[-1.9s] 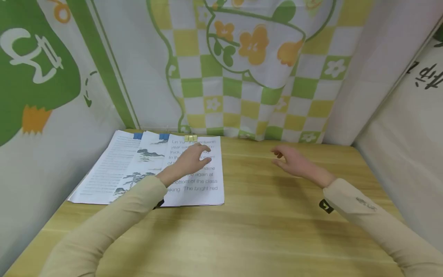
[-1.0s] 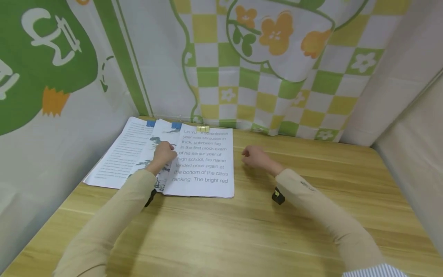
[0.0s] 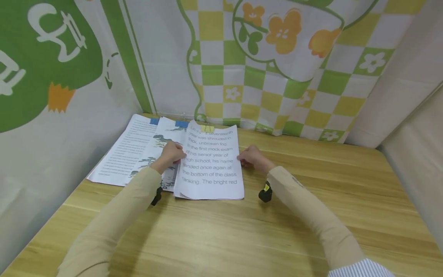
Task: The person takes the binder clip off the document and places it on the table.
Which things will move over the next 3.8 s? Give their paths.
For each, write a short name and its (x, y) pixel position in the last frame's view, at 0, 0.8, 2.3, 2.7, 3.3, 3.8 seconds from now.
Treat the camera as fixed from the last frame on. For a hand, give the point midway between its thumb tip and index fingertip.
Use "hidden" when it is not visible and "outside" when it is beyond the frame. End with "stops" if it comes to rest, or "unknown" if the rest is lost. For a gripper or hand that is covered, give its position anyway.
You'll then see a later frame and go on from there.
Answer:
large-print text document: (210, 162) (224, 174) (239, 194) (244, 202) (247, 209) (246, 209)
yellow binder clip: (207, 129) (219, 138) (233, 149) (237, 154) (239, 159) (239, 160)
left hand: (178, 151) (190, 165) (201, 182) (207, 171) (211, 159) (210, 158)
right hand: (232, 160) (246, 170) (258, 170) (263, 175) (265, 181) (266, 182)

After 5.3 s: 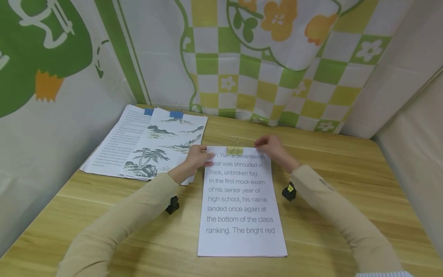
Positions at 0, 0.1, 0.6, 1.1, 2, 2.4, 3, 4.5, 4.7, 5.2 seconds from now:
large-print text document: (241, 198) (241, 198) (241, 198) (241, 200) (240, 203) (239, 203) (240, 205) (252, 213) (253, 212) (266, 211)
left hand: (206, 150) (205, 150) (207, 152) (212, 148) (228, 143) (230, 143) (229, 142) (226, 141) stops
right hand: (250, 146) (248, 147) (243, 148) (242, 150) (241, 152) (242, 152) (244, 154) (254, 161) (255, 160) (270, 161)

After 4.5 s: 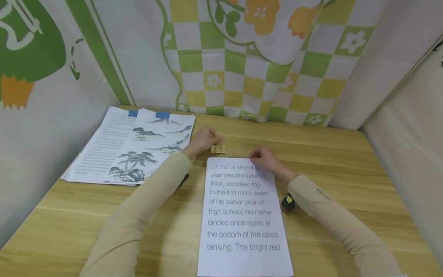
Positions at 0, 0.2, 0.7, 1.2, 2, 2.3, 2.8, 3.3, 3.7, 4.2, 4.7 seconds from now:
large-print text document: (243, 212) (244, 210) (258, 209) (282, 208) (308, 210) stops
left hand: (215, 140) (216, 141) (214, 138) (213, 138) (214, 138) (213, 138) (208, 135) (153, 134) (129, 136) (122, 139) (123, 137)
right hand: (243, 159) (244, 158) (260, 158) (282, 158) (304, 161) stops

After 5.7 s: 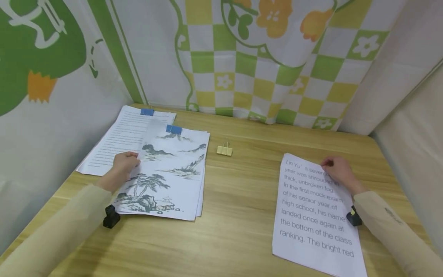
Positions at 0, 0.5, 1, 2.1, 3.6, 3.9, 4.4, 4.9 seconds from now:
landscape painting paper stack: (166, 171) (173, 178) (172, 184) (211, 204) (219, 204) (222, 205) (220, 213) (222, 216)
blue binder clip: (174, 129) (182, 134) (181, 136) (223, 150) (228, 149) (229, 149) (222, 157) (221, 161)
left hand: (135, 159) (142, 164) (141, 170) (180, 182) (186, 182) (189, 174) (200, 154) (211, 153)
right hand: (314, 166) (314, 166) (312, 166) (310, 164) (252, 172) (254, 172) (249, 175) (249, 177)

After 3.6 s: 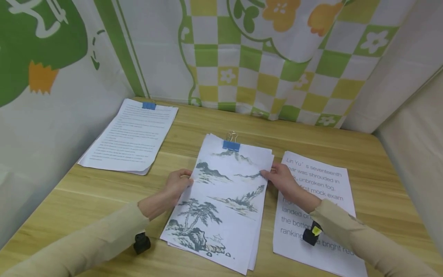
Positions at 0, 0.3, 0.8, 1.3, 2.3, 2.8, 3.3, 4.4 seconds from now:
landscape painting paper stack: (221, 200) (224, 201) (222, 209) (224, 213) (223, 211) (223, 210) (222, 211) (227, 207)
blue binder clip: (231, 145) (232, 145) (224, 153) (224, 156) (224, 156) (224, 151) (207, 138) (208, 140)
left hand: (188, 178) (191, 169) (203, 150) (213, 149) (223, 144) (222, 137) (206, 126) (204, 130)

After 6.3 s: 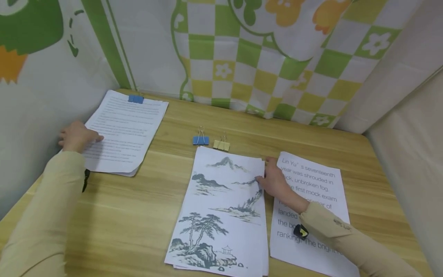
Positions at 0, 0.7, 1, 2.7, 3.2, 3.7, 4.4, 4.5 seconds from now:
small-print text document: (120, 132) (120, 132) (120, 133) hidden (126, 181) (124, 189) (130, 197) (130, 197)
blue binder clip: (136, 99) (136, 99) (136, 100) hidden (149, 129) (149, 132) (156, 136) (156, 137)
right hand: (255, 165) (254, 166) (254, 166) (254, 168) (253, 167) (222, 164) (173, 170) (173, 170)

